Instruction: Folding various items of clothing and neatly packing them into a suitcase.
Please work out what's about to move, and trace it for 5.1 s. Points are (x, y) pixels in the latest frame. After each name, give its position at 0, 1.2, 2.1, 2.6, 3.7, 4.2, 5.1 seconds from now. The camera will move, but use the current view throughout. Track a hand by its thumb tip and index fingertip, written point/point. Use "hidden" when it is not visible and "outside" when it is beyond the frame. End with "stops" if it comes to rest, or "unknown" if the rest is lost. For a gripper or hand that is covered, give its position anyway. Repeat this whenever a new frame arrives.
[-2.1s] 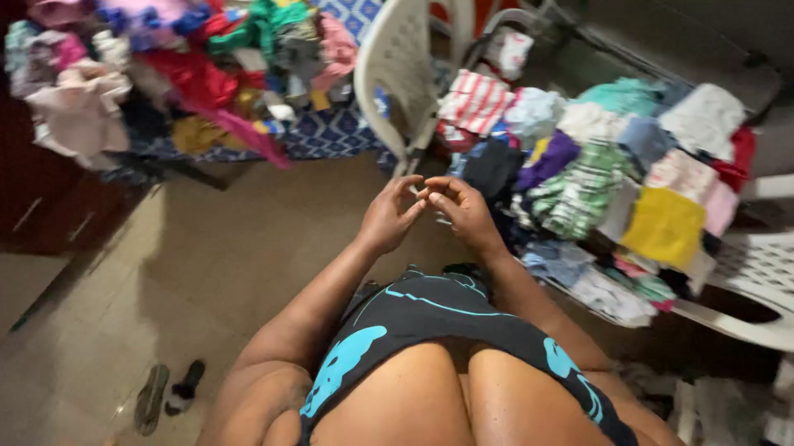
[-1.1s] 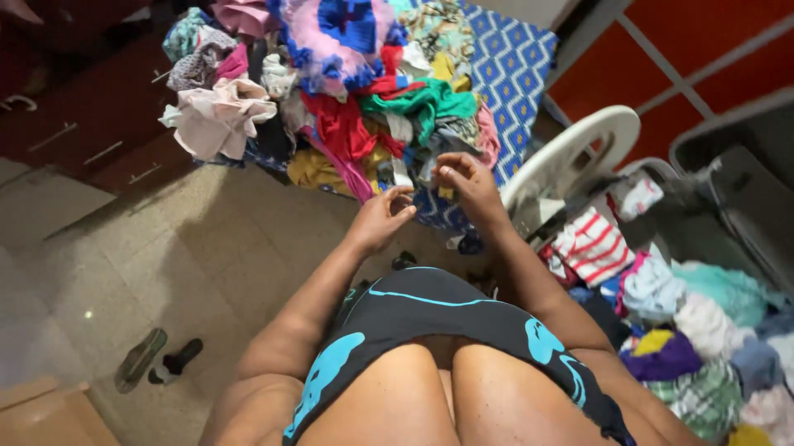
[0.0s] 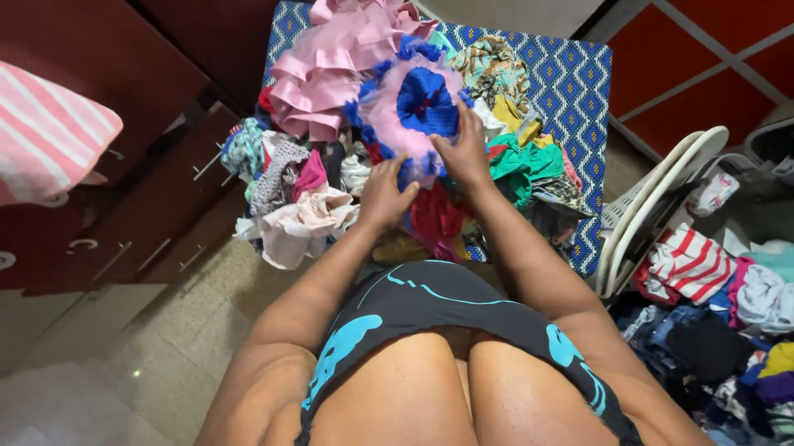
pink and blue tutu skirt: (412, 109) (431, 130) (532, 165) (569, 179) (647, 162) (565, 154) (677, 303)
left hand: (416, 186)/(403, 157) (438, 129)/(433, 91) (533, 81)/(536, 78) (627, 102)/(614, 100) (680, 170)/(681, 146) (583, 142)/(582, 122) (612, 291)/(613, 271)
right hand: (432, 139)/(458, 103) (457, 163)/(462, 147) (623, 176)/(628, 162) (655, 184)/(666, 158) (727, 209)/(751, 198) (598, 230)/(628, 181) (704, 332)/(725, 326)

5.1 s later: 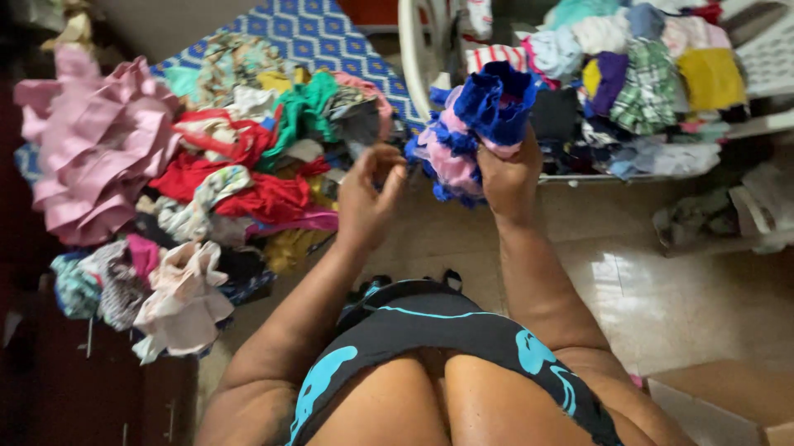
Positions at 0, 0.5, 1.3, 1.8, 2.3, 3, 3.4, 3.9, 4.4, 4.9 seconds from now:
pink and blue tutu skirt: (478, 124) (593, 188) (653, 93) (680, 18) outside outside outside outside outside outside
left hand: (403, 170)/(397, 154) (600, 185)/(596, 172) (653, 81)/(648, 84) (651, 17)/(640, 18) outside outside (620, 22)/(617, 20) (626, 29)/(615, 25) (640, 4)/outside outside
right hand: (479, 137)/(482, 120) (610, 193)/(606, 181) (658, 111)/(714, 62) (690, 24)/outside outside outside (609, 17)/(608, 0) (608, 12)/(610, 0) (657, 8)/outside outside

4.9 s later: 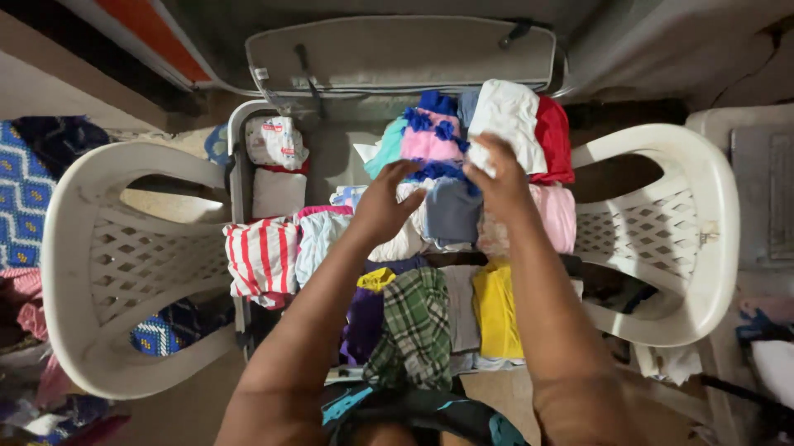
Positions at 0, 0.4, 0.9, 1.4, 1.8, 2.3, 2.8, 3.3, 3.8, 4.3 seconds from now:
thin-striped red and white garment: (25, 301) (25, 301) (25, 301) (25, 301) (25, 301) (25, 301) (25, 301) (25, 301) outside outside
left hand: (424, 193)/(419, 165) (335, 302)/(333, 273) outside outside outside outside outside outside outside outside
right hand: (467, 169)/(476, 138) (424, 287)/(411, 263) outside outside outside outside outside outside outside outside

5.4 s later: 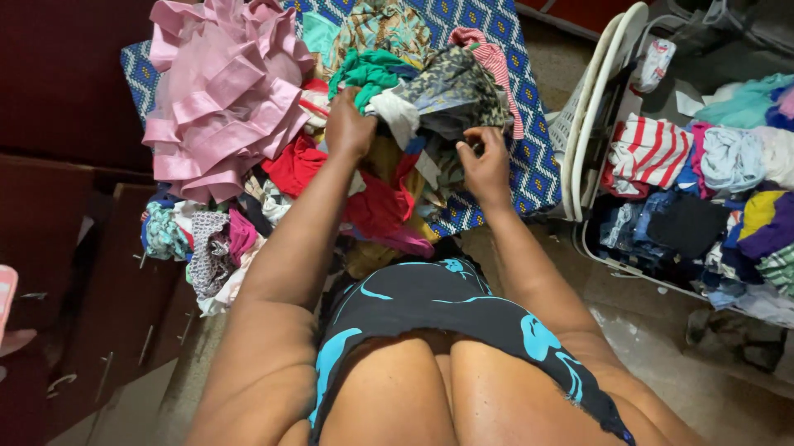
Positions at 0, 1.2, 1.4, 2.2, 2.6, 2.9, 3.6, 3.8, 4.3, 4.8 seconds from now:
green garment with navy band: (366, 74) (405, 111) (416, 116) (535, 156) (605, 207) (645, 257) (661, 304) (642, 284) (693, 270) (639, 252)
dark grey patterned garment: (453, 93) (510, 104) stops
small white cloth: (396, 114) hidden hidden hidden hidden (612, 289) stops
left hand: (369, 115)/(357, 89) (419, 192)/(425, 182) (421, 196)/(427, 185) (471, 187)/(484, 170) (555, 210)/(553, 226) (603, 236)/(604, 231) (707, 298)/(710, 284) (721, 273)/(731, 268) (709, 351)/(688, 293) (633, 257)/(660, 241)
right hand: (461, 142)/(469, 134) (427, 119)/(431, 91) (457, 109)/(455, 89) (685, 145)/(693, 144) (785, 231)/outside outside outside (775, 347)/(787, 329) outside outside

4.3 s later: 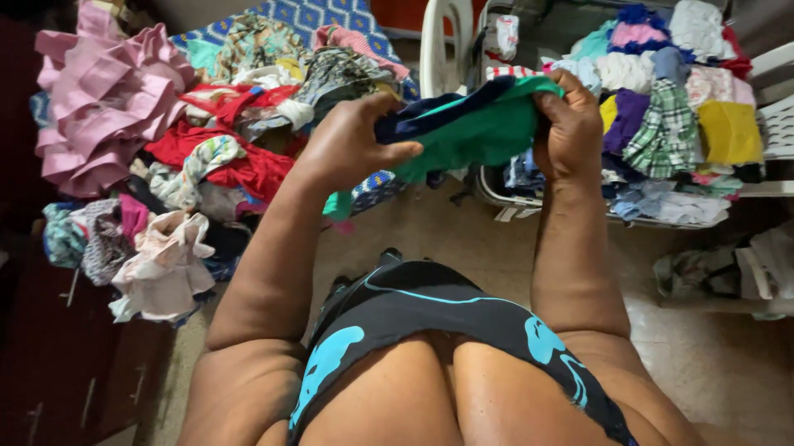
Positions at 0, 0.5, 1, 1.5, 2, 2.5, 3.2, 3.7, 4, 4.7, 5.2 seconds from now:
green garment with navy band: (469, 129) (426, 131) (424, 165) (375, 139) (330, 116) (353, 134) (351, 133) (367, 158) (377, 199) (373, 168) (360, 162)
left hand: (418, 141)/(398, 109) (354, 98)/(369, 82) (416, 183)/(431, 178) (346, 121)/(374, 111) (302, 105)/(335, 96) (301, 109)/(327, 101) (261, 93)/(288, 74) (313, 124)/(336, 109) (383, 177)/(395, 170) (310, 147)/(313, 128) (298, 141)/(291, 124)
right hand: (537, 91)/(536, 91) (495, 96)/(499, 101) (472, 85)/(466, 79) (440, 158)/(437, 150) (457, 116)/(445, 98) (436, 144)/(441, 153) (478, 146)/(472, 154) (448, 169)/(446, 163) (421, 180)/(416, 155) (444, 141)/(436, 130) (427, 131)/(427, 120)

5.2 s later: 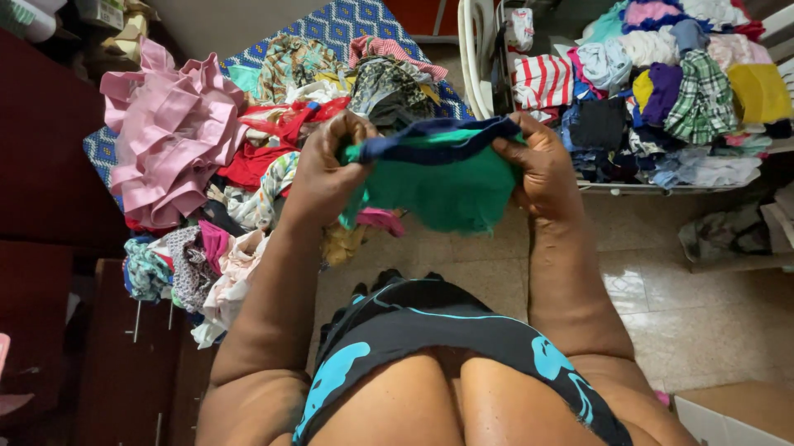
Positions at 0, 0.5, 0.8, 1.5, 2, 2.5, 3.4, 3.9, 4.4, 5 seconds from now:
green garment with navy band: (434, 176) (421, 185) (445, 171) (645, 275) (775, 266) (740, 218) (764, 112) outside outside outside
left hand: (373, 162)/(367, 146) (388, 154)/(388, 155) (439, 161)/(439, 157) (667, 250)/(681, 240) (768, 292)/(774, 232) (734, 229)/(741, 203) (771, 117)/(762, 107) outside (775, 163)/(792, 178) (792, 194)/outside
right hand: (498, 139)/(496, 128) (473, 141)/(472, 138) (447, 183)/(456, 169) (668, 258)/(668, 225) (791, 257)/(775, 241) (793, 189)/(783, 173) (779, 117)/(776, 98) outside outside outside

